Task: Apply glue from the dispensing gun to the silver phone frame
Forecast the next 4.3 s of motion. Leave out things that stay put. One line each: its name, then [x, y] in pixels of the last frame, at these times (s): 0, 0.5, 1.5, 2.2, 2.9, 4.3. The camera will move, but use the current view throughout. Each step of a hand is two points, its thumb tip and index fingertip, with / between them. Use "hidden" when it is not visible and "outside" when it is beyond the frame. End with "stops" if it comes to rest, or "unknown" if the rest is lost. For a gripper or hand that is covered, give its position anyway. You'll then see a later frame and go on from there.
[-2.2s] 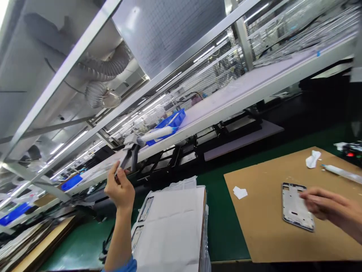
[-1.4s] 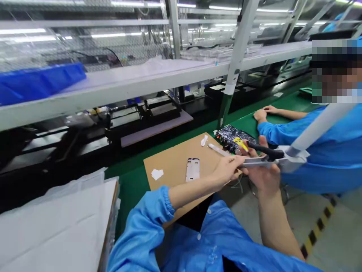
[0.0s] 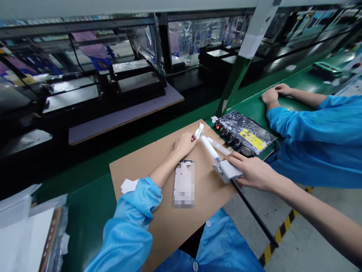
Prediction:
gray dispensing gun with white glue tube: [225, 170] [226, 173] hidden [230, 167] [228, 178] [233, 195]
left hand: [198, 140]/[194, 140] [198, 139]/[194, 139] [201, 136]/[202, 130] [206, 159]/[205, 162] [205, 171]/[203, 175] [208, 170]/[207, 175]

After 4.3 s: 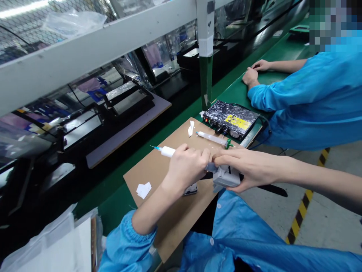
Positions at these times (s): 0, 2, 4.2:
gray dispensing gun with white glue tube: [222, 173] [212, 162] [224, 153]
left hand: [198, 159]/[199, 163] [191, 162]/[191, 162] [235, 159]/[233, 144]
right hand: [227, 186]/[213, 172] [244, 160]/[228, 157] [218, 152]/[214, 147]

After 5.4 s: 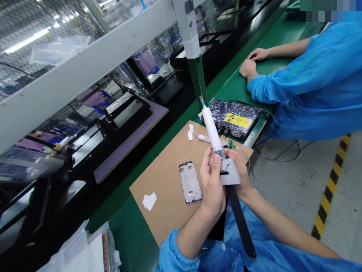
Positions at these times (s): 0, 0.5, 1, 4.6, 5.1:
gray dispensing gun with white glue tube: [226, 168] [226, 167] [262, 158] [257, 202] [255, 192]
silver phone frame: [190, 182] [190, 182] [191, 180] [165, 130] [165, 130]
left hand: [218, 152]/[216, 144] [218, 155]/[230, 154] [210, 185]/[204, 173] unknown

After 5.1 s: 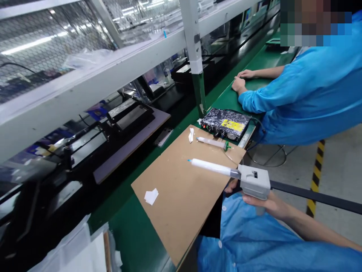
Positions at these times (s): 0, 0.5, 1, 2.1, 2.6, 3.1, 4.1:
gray dispensing gun with white glue tube: [250, 179] [253, 172] [263, 169] hidden hidden [215, 166] [226, 168]
silver phone frame: hidden [131, 206] [205, 175] [197, 170] stops
right hand: [243, 198]/[229, 189] [245, 188]/[234, 182] [253, 182]/[241, 176] unknown

